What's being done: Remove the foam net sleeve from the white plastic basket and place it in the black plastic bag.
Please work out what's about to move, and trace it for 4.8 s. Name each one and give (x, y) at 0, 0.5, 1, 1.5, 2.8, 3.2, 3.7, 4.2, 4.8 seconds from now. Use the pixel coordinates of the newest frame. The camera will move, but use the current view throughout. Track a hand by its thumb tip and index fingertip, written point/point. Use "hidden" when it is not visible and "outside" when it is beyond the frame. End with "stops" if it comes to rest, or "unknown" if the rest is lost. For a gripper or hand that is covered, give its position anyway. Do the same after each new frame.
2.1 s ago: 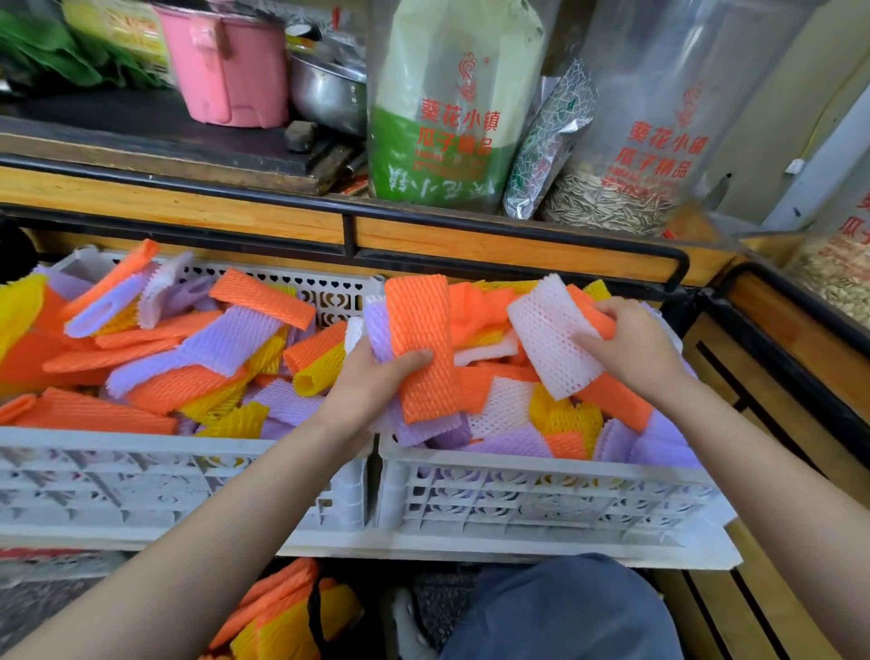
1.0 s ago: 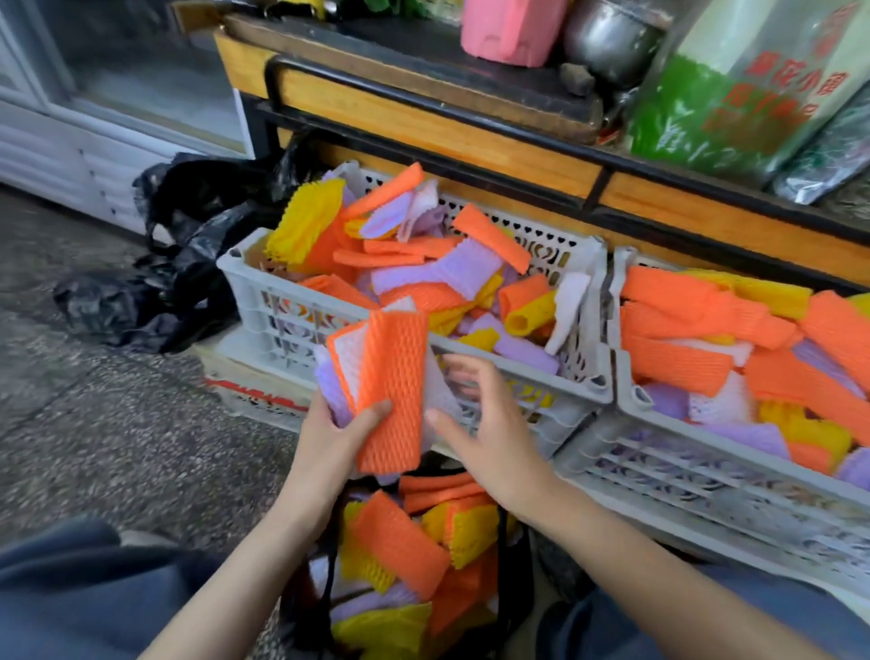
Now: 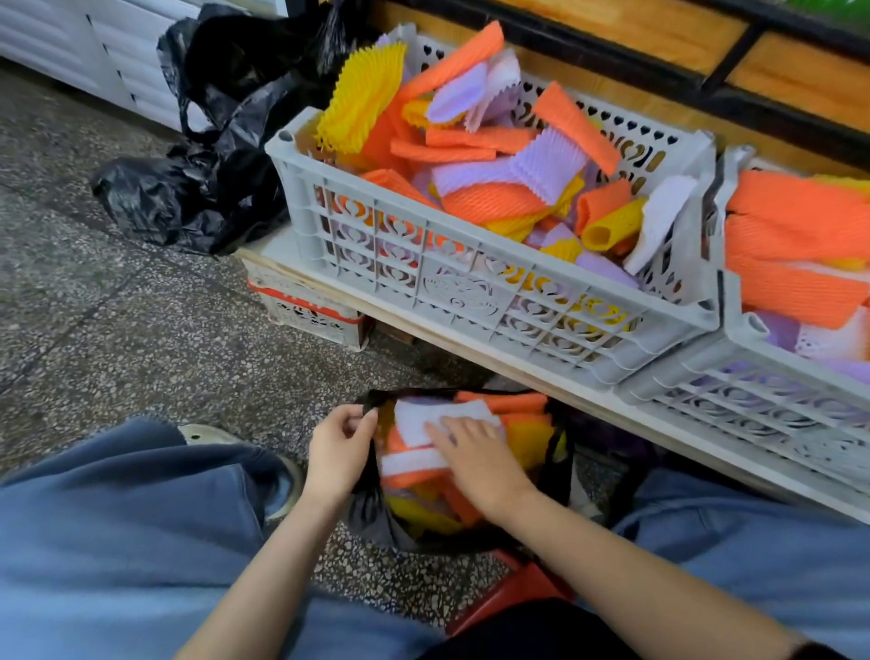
black plastic bag: (459, 474) (463, 475) (446, 483) (454, 467) (420, 485) (460, 469) (460, 469) (430, 485) (425, 490)
left hand: (372, 413)/(372, 430) (381, 417)/(386, 424) (407, 433)/(412, 433) (440, 442)/(445, 457) (414, 490)/(424, 497) (387, 467)/(402, 466) (371, 466)/(381, 472) (397, 467)/(405, 475) (389, 460)/(383, 484)
right hand: (454, 457)/(434, 432) (390, 477)/(392, 432) (538, 463)/(570, 446) (465, 458)/(458, 455) (418, 504)/(429, 503) (443, 505)/(449, 503) (446, 497)/(453, 498) (440, 496)/(446, 508) (456, 454)/(449, 463)

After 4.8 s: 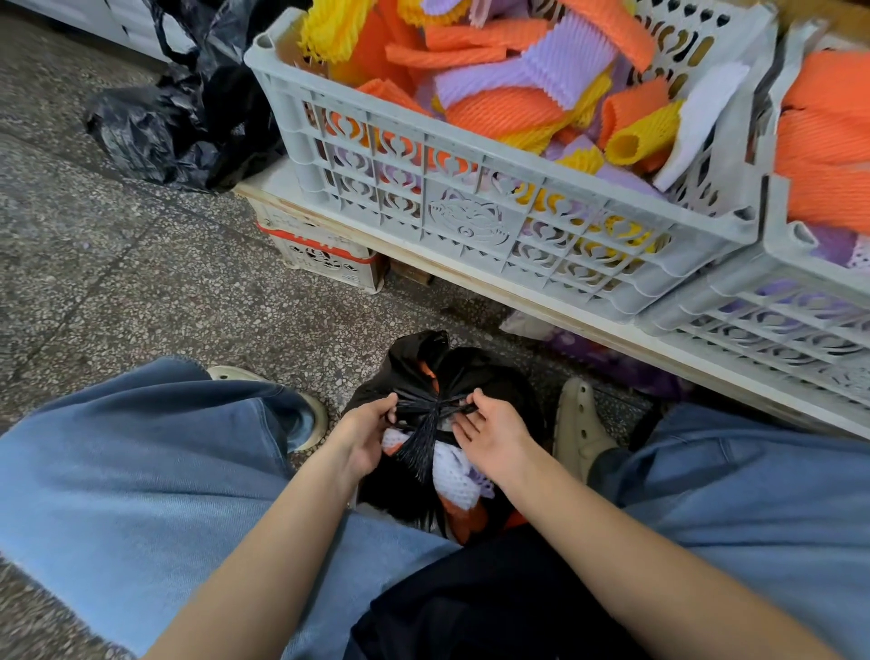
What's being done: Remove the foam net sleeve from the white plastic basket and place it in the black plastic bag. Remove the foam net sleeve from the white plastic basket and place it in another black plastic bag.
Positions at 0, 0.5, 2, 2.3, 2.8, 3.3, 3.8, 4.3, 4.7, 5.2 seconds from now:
black plastic bag: (438, 422) (424, 396) (434, 402) stops
bunch of purple and orange foam net sleeves: hidden hidden hidden outside outside outside (446, 32) (342, 64) (336, 65) (415, 46)
left hand: (400, 392)/(393, 414) (426, 391)/(442, 399) (445, 336)/(455, 330) (479, 117)/(487, 100) (468, 10)/outside outside (443, 66)/(435, 75) (347, 100)/(339, 93) (344, 94)/(333, 95) (454, 74)/(434, 75)
right hand: (465, 386)/(457, 393) (442, 404)/(432, 401) (509, 341)/(487, 318) (589, 99)/(580, 68) (558, 84)/(567, 49) outside (481, 101)/(467, 69) (498, 118)/(502, 54) (534, 47)/(534, 37) (465, 112)/(446, 79)

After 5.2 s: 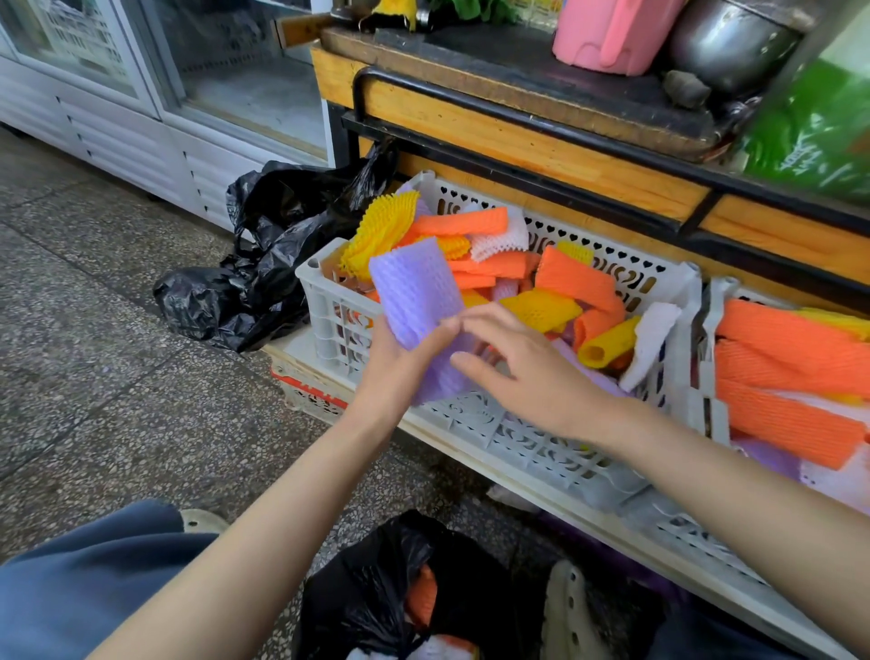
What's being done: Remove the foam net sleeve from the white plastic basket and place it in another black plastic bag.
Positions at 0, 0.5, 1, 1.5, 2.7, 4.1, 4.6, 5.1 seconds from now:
bunch of purple and orange foam net sleeves: (421, 313) (388, 348) (375, 455) (390, 479) (354, 408) (614, 335) (680, 328) (596, 338)
black plastic bag: (302, 211) (302, 211) (302, 211) (302, 211) (279, 193) (510, 303) (537, 326) (570, 310)
left hand: (450, 320)/(436, 311) (395, 350)/(387, 333) (377, 456)/(365, 450) (357, 514)/(352, 482) (273, 185)/(281, 189) (581, 368)/(565, 306) (595, 369)/(562, 369) (469, 187)/(503, 231)
right hand: (456, 346)/(444, 318) (503, 324)/(513, 322) (409, 473)/(403, 438) (375, 516)/(403, 481) (334, 419)/(361, 378) (647, 375)/(652, 362) (705, 360)/(700, 352) (644, 382)/(677, 335)

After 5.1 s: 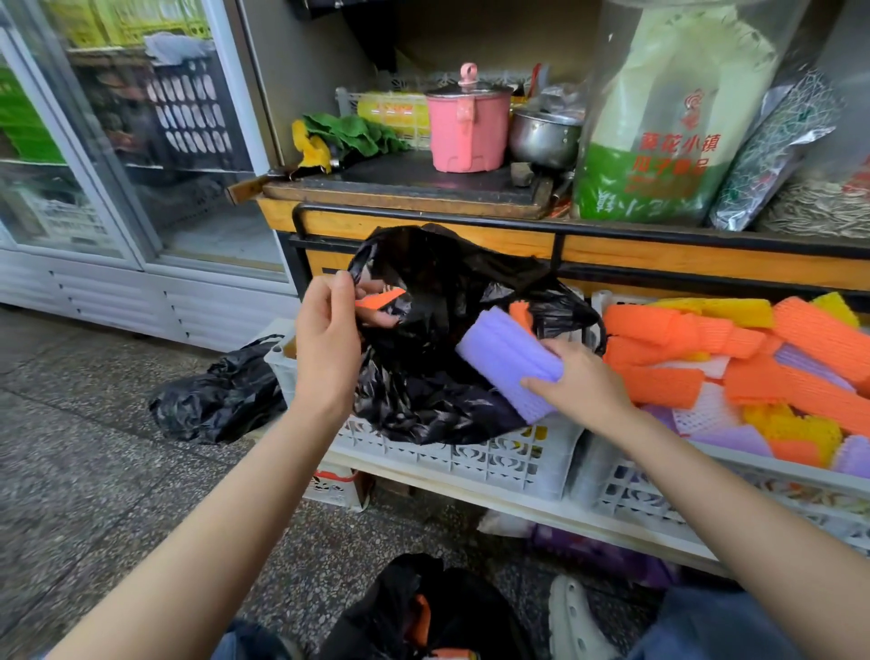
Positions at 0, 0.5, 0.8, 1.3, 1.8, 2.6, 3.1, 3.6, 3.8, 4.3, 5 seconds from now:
bunch of purple and orange foam net sleeves: (510, 358) (441, 292) (422, 366) (306, 554) (306, 554) (306, 554) (306, 554) (306, 554) (306, 554) (306, 554) hidden
black plastic bag: (449, 333) (398, 344) (376, 369) (339, 386) (222, 543) (286, 541) (271, 507) stops
bunch of yellow, orange and purple foam net sleeves: hidden hidden hidden hidden hidden (337, 313) (337, 313) (337, 313) (336, 307) (351, 295) (421, 342)
left hand: (340, 272)/(369, 291) (297, 336)/(316, 355) (267, 345)/(289, 357) (164, 362)/(191, 373) (140, 449)/(153, 457) (228, 537)/(226, 542) (283, 424)/(287, 414) (344, 339)/(321, 306) (350, 346)/(320, 306) (346, 316)/(344, 303) (416, 333)/(407, 318)
right hand: (525, 374)/(543, 337) (437, 332)/(468, 302) (410, 380)/(435, 325) (452, 329)/(475, 318) (285, 419)/(304, 434) (360, 511)/(371, 503) (360, 421)/(351, 406) (447, 381)/(447, 341) (446, 395)/(440, 345) (434, 323)/(442, 329) (493, 325)/(493, 305)

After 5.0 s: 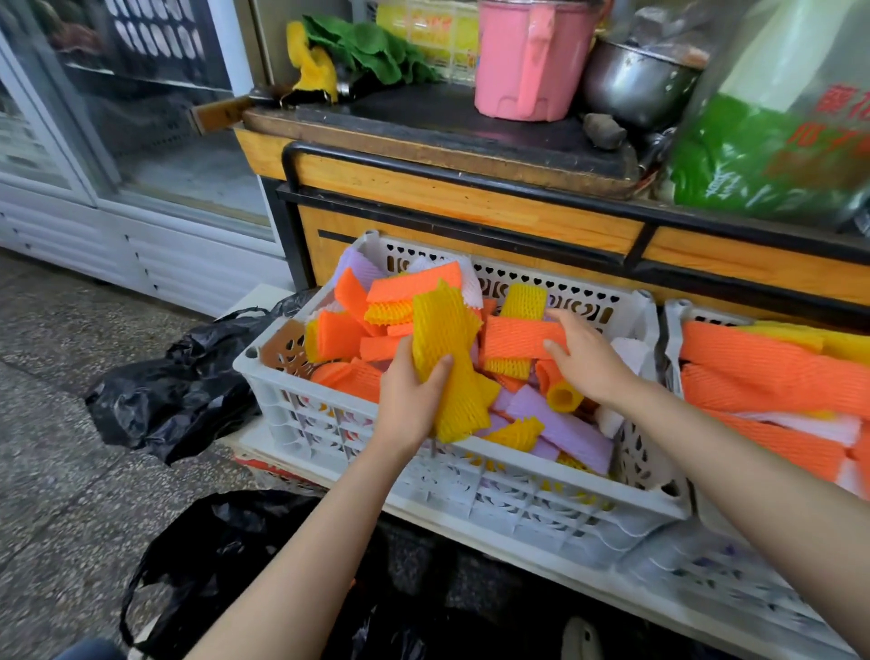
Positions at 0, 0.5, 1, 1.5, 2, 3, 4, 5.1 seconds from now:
black plastic bag: (231, 565) (231, 565) (231, 565) (231, 565) (231, 565) (231, 565) (231, 565) (250, 579)
bunch of yellow, orange and purple foam net sleeves: (449, 357) (446, 360) (444, 352) (441, 355) (447, 347) (445, 346) (386, 354) (258, 578)
left hand: (448, 351)/(436, 327) (443, 348)/(423, 327) (437, 329)/(424, 316) (453, 353)/(425, 326) (436, 323)/(435, 320) (457, 350)/(431, 318) (398, 376)/(355, 347) (159, 584)/(120, 570)
right hand: (545, 339)/(545, 309) (544, 370)/(554, 351) (450, 360)/(456, 321) (521, 446)/(508, 422) (472, 379)/(484, 349) (504, 339)/(526, 332) (421, 373)/(425, 326) (273, 603)/(288, 537)

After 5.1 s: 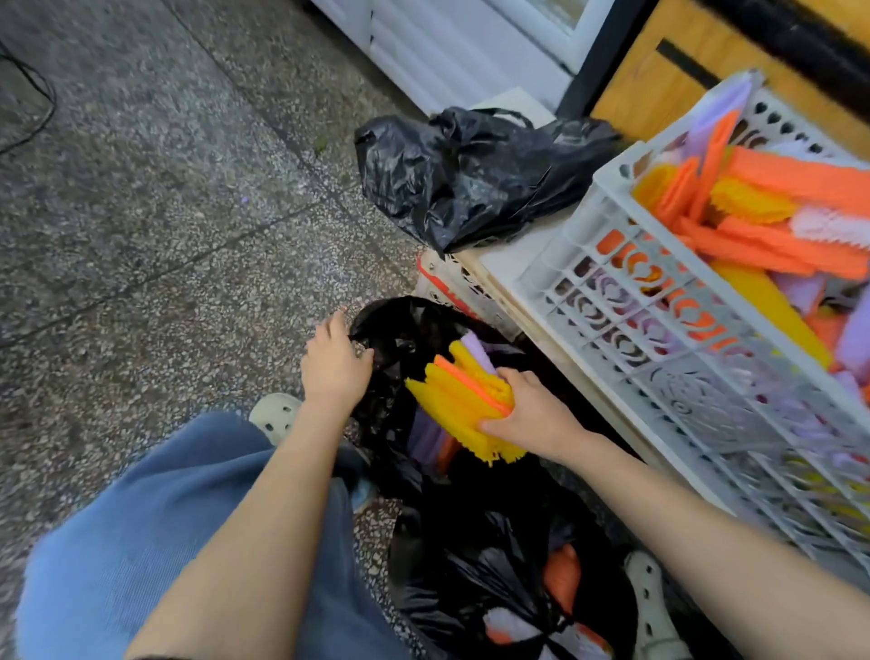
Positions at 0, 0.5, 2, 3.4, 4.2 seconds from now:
black plastic bag: (435, 388) (454, 396) (491, 435) outside outside
bunch of yellow, orange and purple foam net sleeves: (466, 397) (454, 370) (816, 632) stops
left hand: (370, 350)/(336, 319) (394, 344)/(396, 355) (447, 377)/(437, 379) (850, 541)/(820, 554) outside
right hand: (477, 426)/(492, 375) (451, 388)/(489, 361) (613, 432)/(595, 444) outside outside

